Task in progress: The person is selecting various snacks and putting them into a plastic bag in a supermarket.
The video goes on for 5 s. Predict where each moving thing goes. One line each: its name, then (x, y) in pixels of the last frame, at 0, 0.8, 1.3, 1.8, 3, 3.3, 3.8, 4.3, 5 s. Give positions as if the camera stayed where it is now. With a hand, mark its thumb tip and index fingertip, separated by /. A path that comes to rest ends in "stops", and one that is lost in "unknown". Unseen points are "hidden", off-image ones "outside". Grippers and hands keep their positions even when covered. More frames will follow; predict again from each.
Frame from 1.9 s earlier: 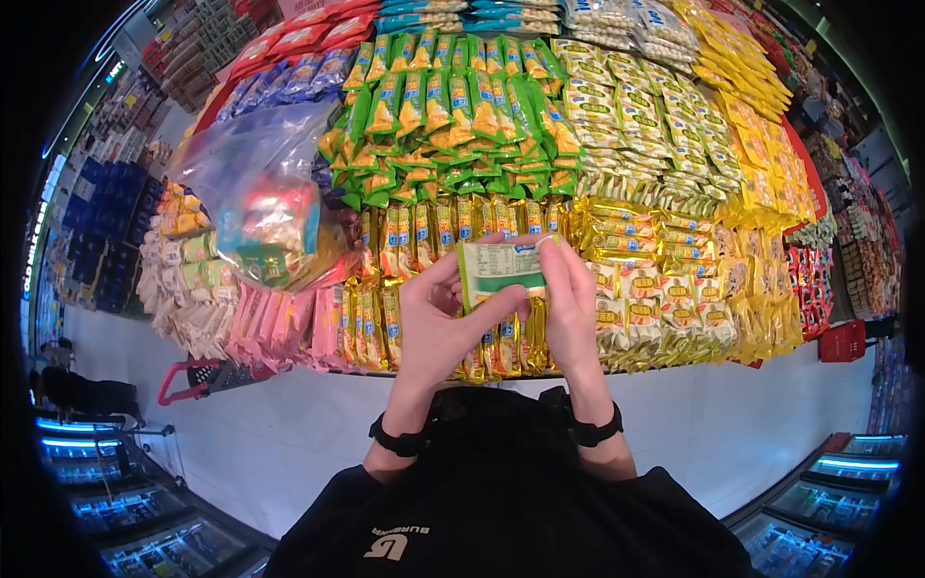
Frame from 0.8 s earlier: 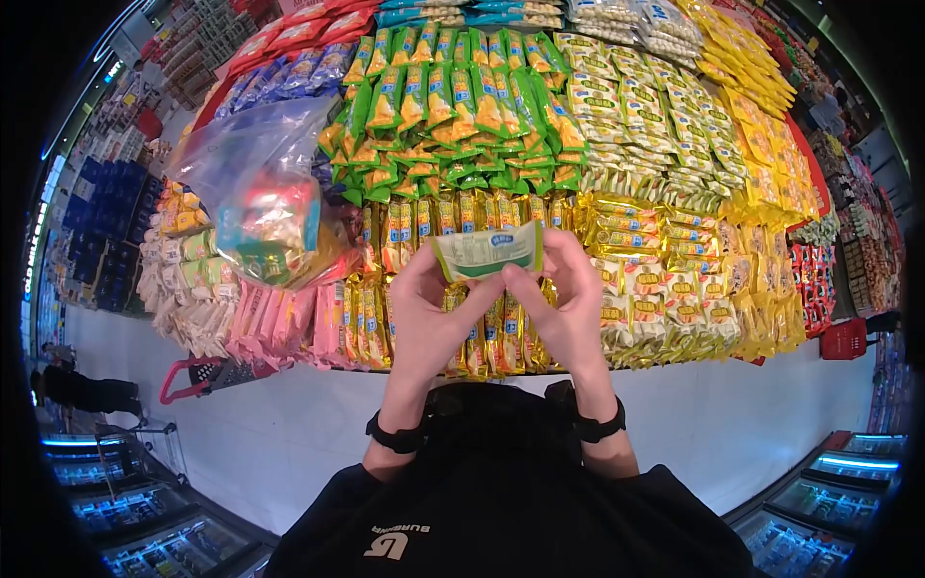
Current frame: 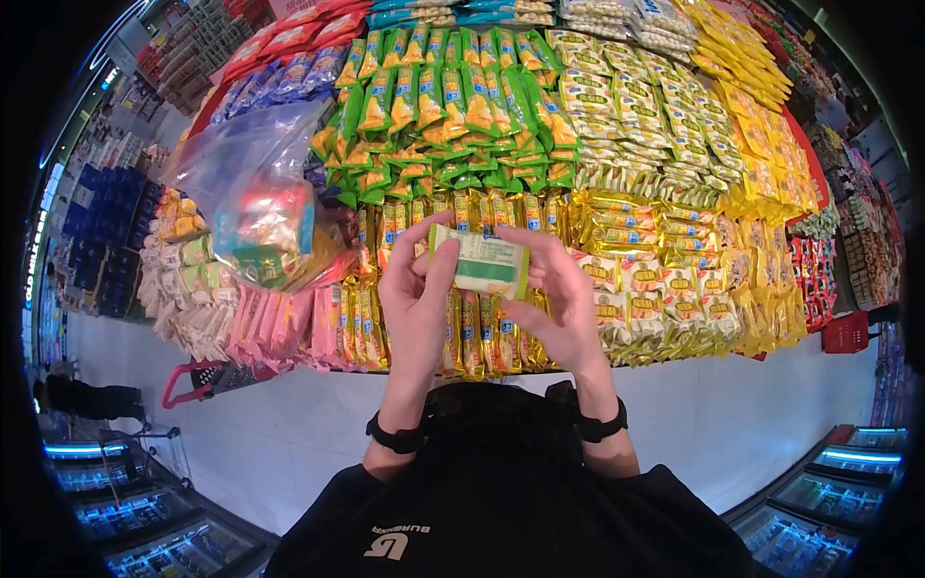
green and white snack packet: (481, 263) (489, 269) (488, 270) (482, 275) (490, 272) (489, 276) (490, 287) (497, 284) (488, 284)
left hand: (450, 245)/(444, 214) (493, 289)/(441, 209) (480, 286)/(472, 244) (469, 284)/(466, 248) (485, 291)/(471, 260) (482, 295)/(471, 264) (480, 295)/(476, 274) (492, 296)/(486, 272) (486, 293)/(482, 269)
right hand: (507, 295)/(502, 231) (487, 295)/(499, 240) (495, 287)/(495, 244) (486, 295)/(492, 249) (501, 287)/(502, 269) (498, 293)/(501, 275) (501, 285)/(494, 269) (510, 286)/(510, 272) (500, 295)/(511, 265)

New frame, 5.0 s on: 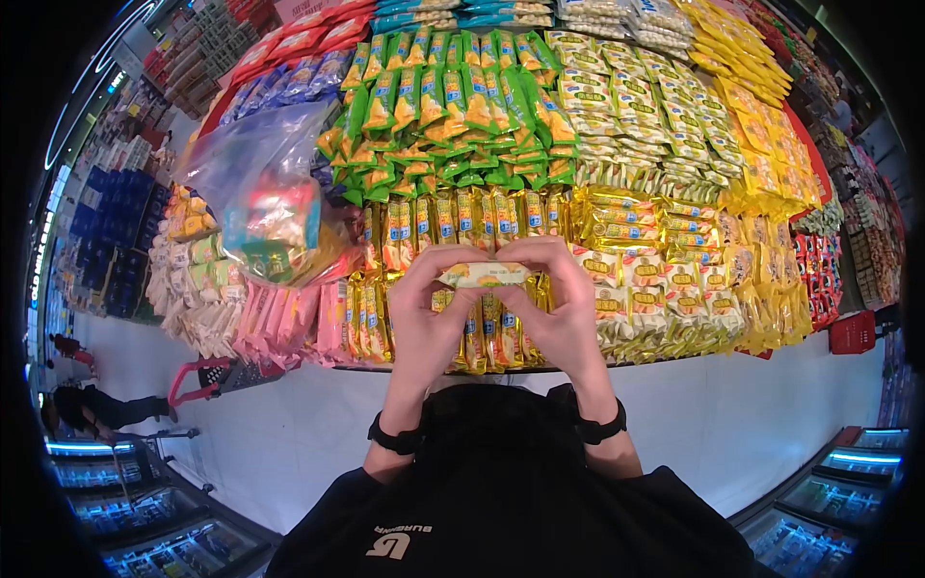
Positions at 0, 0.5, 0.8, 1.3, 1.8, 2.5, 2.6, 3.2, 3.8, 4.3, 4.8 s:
left hand: (485, 283)/(481, 259) (470, 273)/(462, 239) (483, 286)/(470, 257) (486, 293)/(478, 267) (486, 290)/(477, 269) (485, 286)/(479, 262) (482, 285)/(480, 262) (475, 282)/(466, 258) (480, 279)/(477, 255) (488, 284)/(470, 247) (490, 281)/(471, 234)

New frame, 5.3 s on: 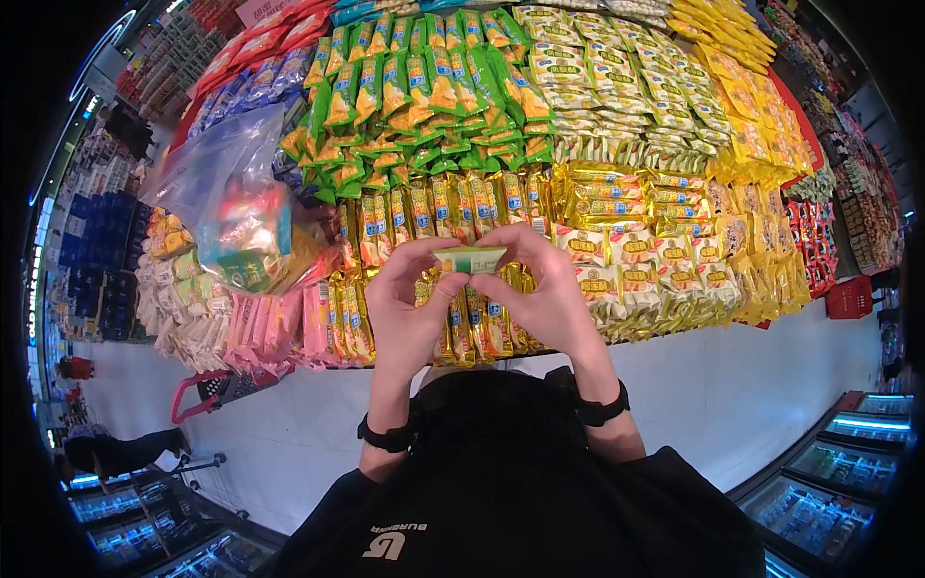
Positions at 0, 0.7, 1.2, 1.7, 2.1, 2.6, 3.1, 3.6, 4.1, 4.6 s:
green and white snack packet: (470, 260) (488, 259) (487, 258) (483, 272) (492, 268) (478, 260) (461, 271) (488, 267) (484, 253) (480, 264)
left hand: (465, 276)/(451, 242) (479, 274)/(473, 246) (481, 274)/(472, 243) (479, 283)/(473, 258) (485, 278)/(470, 245) (473, 278)/(459, 253) (462, 283)/(446, 264) (443, 262)/(434, 253) (446, 265)/(443, 241) (465, 285)/(448, 249)
right hand: (473, 281)/(481, 243) (489, 276)/(497, 245) (482, 276)/(495, 236) (484, 284)/(505, 255) (486, 280)/(514, 256) (480, 276)/(496, 242) (463, 284)/(472, 254) (475, 277)/(484, 239) (474, 270)/(493, 246) (483, 249)/(489, 230)

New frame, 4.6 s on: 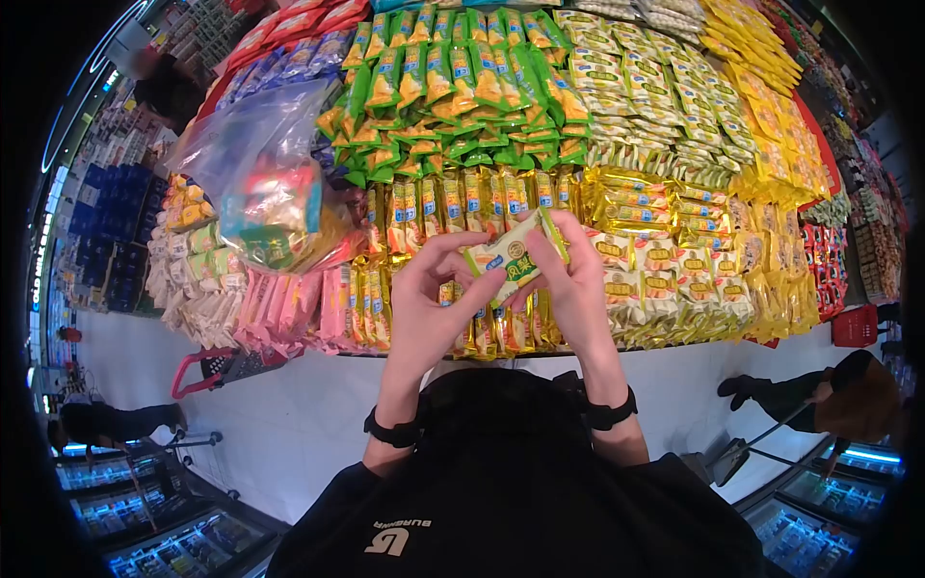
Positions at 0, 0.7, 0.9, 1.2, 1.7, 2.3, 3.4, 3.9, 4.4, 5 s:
green and white snack packet: (515, 257) (454, 270) (417, 287) (393, 287) (354, 238) (170, 138) (265, 221) (221, 236) hidden hidden
clear plastic bag of snacks: (267, 176) (267, 176) (267, 176) (267, 176) (267, 176) (272, 189) (275, 194) (264, 199) stops
left hand: (499, 277)/(485, 240) (434, 281)/(426, 260) (406, 296)/(397, 272) (382, 294)/(379, 273) (228, 241)/(219, 227) (198, 185)/(196, 174) (186, 164)/(185, 159) (192, 228)/(175, 225) (258, 254)/(250, 241) (356, 311)/(353, 301)
right hand: (521, 242)/(526, 225) (447, 288)/(454, 260) (416, 302)/(420, 269) (389, 303)/(403, 274) (368, 256)/(360, 218) (179, 122)/(188, 93) (263, 198)/(276, 190) (192, 188)/(263, 194) (235, 227)/(271, 217) (343, 297)/(325, 236)

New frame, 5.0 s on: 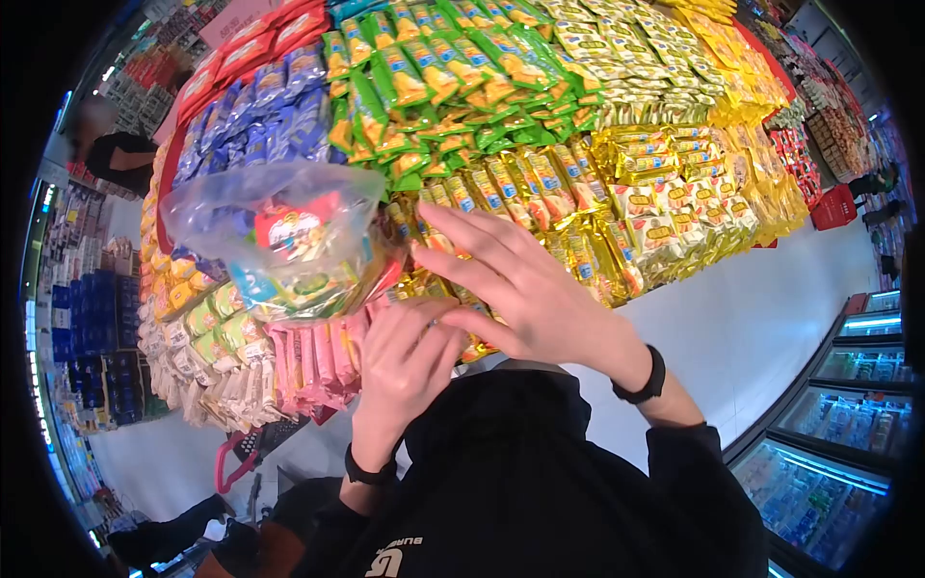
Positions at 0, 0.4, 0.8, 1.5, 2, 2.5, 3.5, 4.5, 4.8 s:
left hand: (452, 328)/(454, 318) (622, 292)/(629, 274) (657, 271)/(660, 252) (661, 258)/(662, 241) (673, 247)/(652, 212) (659, 257)/(657, 236) (670, 256)/(666, 232) (660, 240)/(643, 213) (646, 229)/(630, 207)
right hand: (457, 315)/(432, 250) (653, 278)/(656, 258) (677, 250)/(678, 225) (669, 245)/(669, 219) (684, 258)/(692, 226) (676, 257)/(681, 228) (685, 254)/(697, 230) (679, 253)/(683, 220) (678, 235)/(676, 252)

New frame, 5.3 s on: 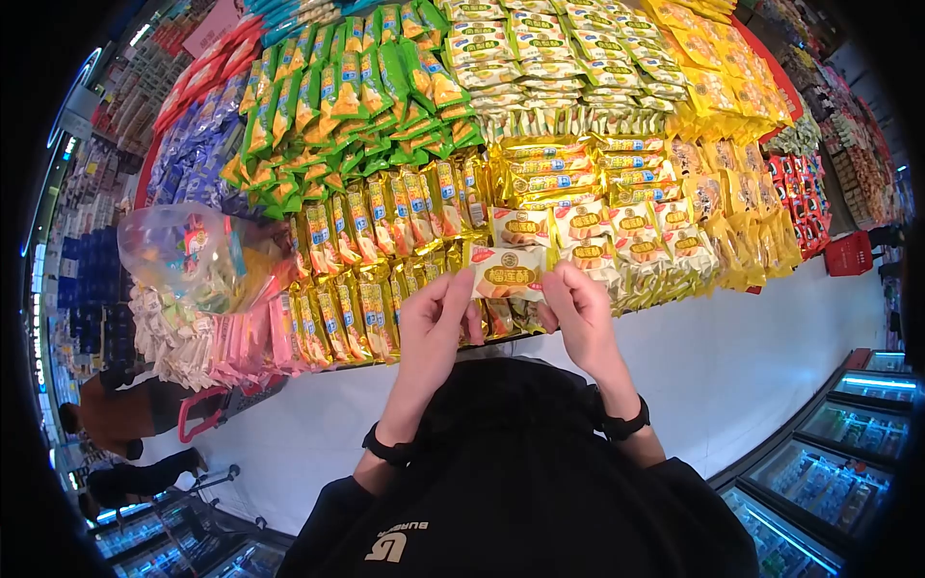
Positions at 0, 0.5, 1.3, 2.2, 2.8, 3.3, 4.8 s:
yellow and white snack packet: (507, 273) (500, 273) (518, 291) (523, 282) (516, 288) (493, 298) (517, 295)
left hand: (464, 274)/(474, 312) (456, 274)/(462, 305) (499, 304)/(495, 279) (507, 293)/(492, 250) (501, 297)/(488, 253) (483, 289)/(469, 252) (531, 326)/(511, 319)
right hand: (545, 278)/(551, 305) (538, 275)/(545, 304) (523, 299)/(533, 278) (527, 286)/(561, 232) (520, 295)/(543, 242) (523, 312)/(507, 286) (521, 304)/(544, 273)

